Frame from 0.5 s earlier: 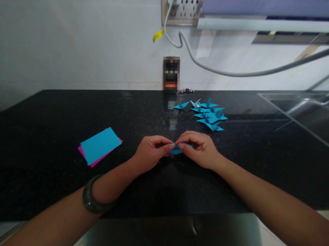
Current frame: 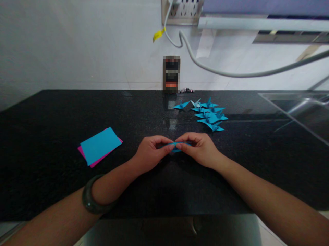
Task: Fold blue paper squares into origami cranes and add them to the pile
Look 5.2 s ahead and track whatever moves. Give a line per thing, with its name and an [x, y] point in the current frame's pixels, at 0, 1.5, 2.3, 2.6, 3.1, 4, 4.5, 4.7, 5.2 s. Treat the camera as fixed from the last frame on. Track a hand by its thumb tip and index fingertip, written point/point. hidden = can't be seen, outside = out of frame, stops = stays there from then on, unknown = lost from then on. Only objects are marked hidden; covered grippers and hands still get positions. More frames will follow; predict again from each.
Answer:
partly folded blue origami paper: [176, 147] [174, 147] [175, 145] [173, 142] stops
left hand: [176, 147]/[175, 146] [171, 143]/[174, 146] [173, 142]/[172, 144] [170, 139]/[171, 142] [172, 140]/[171, 142] [174, 142]/[171, 144] [176, 151]/[173, 143] stops
right hand: [176, 146]/[176, 145] [177, 143]/[174, 146] [179, 138]/[174, 138] [179, 148]/[174, 144] [176, 147]/[174, 150] [175, 147]/[175, 148] stops

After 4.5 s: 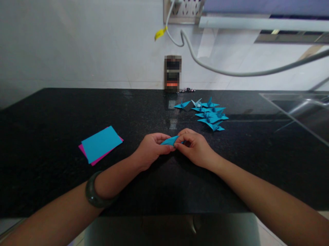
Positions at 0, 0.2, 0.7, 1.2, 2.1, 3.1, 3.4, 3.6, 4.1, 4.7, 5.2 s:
partly folded blue origami paper: [172, 141] [172, 141] [173, 141] [175, 139] [175, 137] [173, 134] [173, 134] [173, 134] [174, 132] [178, 122] [176, 120]
left hand: [176, 150]/[173, 142] [176, 151]/[174, 142] [177, 150]/[173, 143] [177, 147]/[172, 140] [177, 141]/[176, 148] [173, 140]/[169, 141] [172, 139]/[169, 140] [173, 139]/[169, 141] [177, 137]/[172, 139] [176, 127]/[177, 130] [176, 126]/[178, 129]
right hand: [176, 144]/[176, 147] [176, 145]/[176, 148] [176, 143]/[177, 147] [174, 145]/[176, 132] [181, 132]/[185, 128] [177, 137]/[180, 138] [177, 136]/[180, 138] [176, 137]/[180, 139] [179, 138]/[181, 140] [183, 127]/[183, 130] [179, 127]/[176, 128]

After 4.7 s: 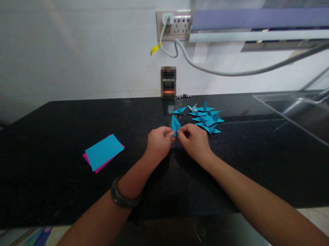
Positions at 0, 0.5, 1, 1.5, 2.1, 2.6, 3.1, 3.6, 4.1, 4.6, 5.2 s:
left hand: [174, 132]/[175, 135] [174, 132]/[176, 134] [173, 129]/[175, 130] [171, 127]/[170, 131] [176, 131]/[174, 131] [177, 133]/[176, 131] [176, 132]/[174, 132] [173, 131]/[171, 131] [175, 131]/[171, 131] [175, 131]/[171, 129] [181, 133]/[178, 137]
right hand: [180, 132]/[180, 135] [177, 133]/[174, 134] [176, 135]/[170, 130] [181, 136]/[178, 133] [179, 135]/[177, 134] [180, 134]/[178, 138] [177, 135]/[177, 136] [177, 133]/[179, 136] [176, 133]/[178, 136] [176, 132]/[179, 134] [180, 134]/[181, 139]

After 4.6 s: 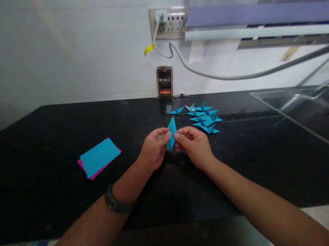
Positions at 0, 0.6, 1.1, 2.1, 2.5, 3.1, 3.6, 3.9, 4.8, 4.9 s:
partly folded blue origami paper: [172, 134] [173, 134] [171, 133] [167, 131] [166, 131] [167, 130] [167, 130] [163, 130] [168, 134] [170, 134]
left hand: [173, 133]/[168, 131] [178, 136]/[176, 139] [177, 135]/[175, 139] [172, 130]/[169, 136] [170, 130]/[168, 135] [171, 131]/[168, 136] [172, 131]/[169, 135] [167, 128]/[164, 133] [174, 133]/[171, 140] [174, 134]/[172, 139]
right hand: [173, 135]/[177, 137] [177, 136]/[179, 141] [176, 139]/[176, 141] [173, 140]/[172, 146] [171, 144]/[174, 150] [169, 143]/[173, 150] [170, 140]/[175, 151] [169, 146]/[172, 154] [173, 138]/[173, 140] [173, 135]/[174, 140]

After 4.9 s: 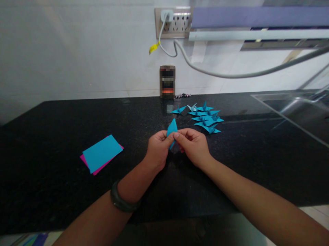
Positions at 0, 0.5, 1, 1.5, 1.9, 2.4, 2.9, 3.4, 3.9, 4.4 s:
partly folded blue origami paper: [172, 133] [177, 131] [184, 134] [184, 137] [184, 136] [184, 133] [186, 131] [184, 136] [179, 134] [179, 135]
left hand: [177, 133]/[174, 138] [180, 135]/[181, 138] [182, 139]/[184, 145] [185, 141]/[185, 146] [185, 140]/[185, 147] [183, 139]/[182, 146] [178, 132]/[179, 137] [185, 141]/[179, 137] [183, 140]/[179, 136] [180, 137]/[173, 130]
right hand: [175, 134]/[176, 138] [178, 132]/[180, 135] [176, 140]/[178, 139] [183, 127]/[186, 135] [180, 136]/[181, 137] [180, 131]/[187, 139] [185, 126]/[193, 134] [181, 133]/[191, 141] [180, 134]/[184, 130] [180, 136]/[181, 136]

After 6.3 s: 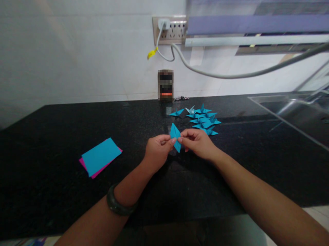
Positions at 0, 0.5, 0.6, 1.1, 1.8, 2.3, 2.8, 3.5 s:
partly folded blue origami paper: [175, 137] [175, 137] [175, 138] [178, 133] [176, 136] [178, 139] [178, 144] [176, 140]
left hand: [178, 139]/[176, 142] [177, 139]/[175, 143] [176, 139]/[175, 144] [175, 138]/[172, 135] [178, 139]/[177, 137] [177, 141]/[172, 137] [175, 141]/[175, 136] [176, 139]/[173, 139]

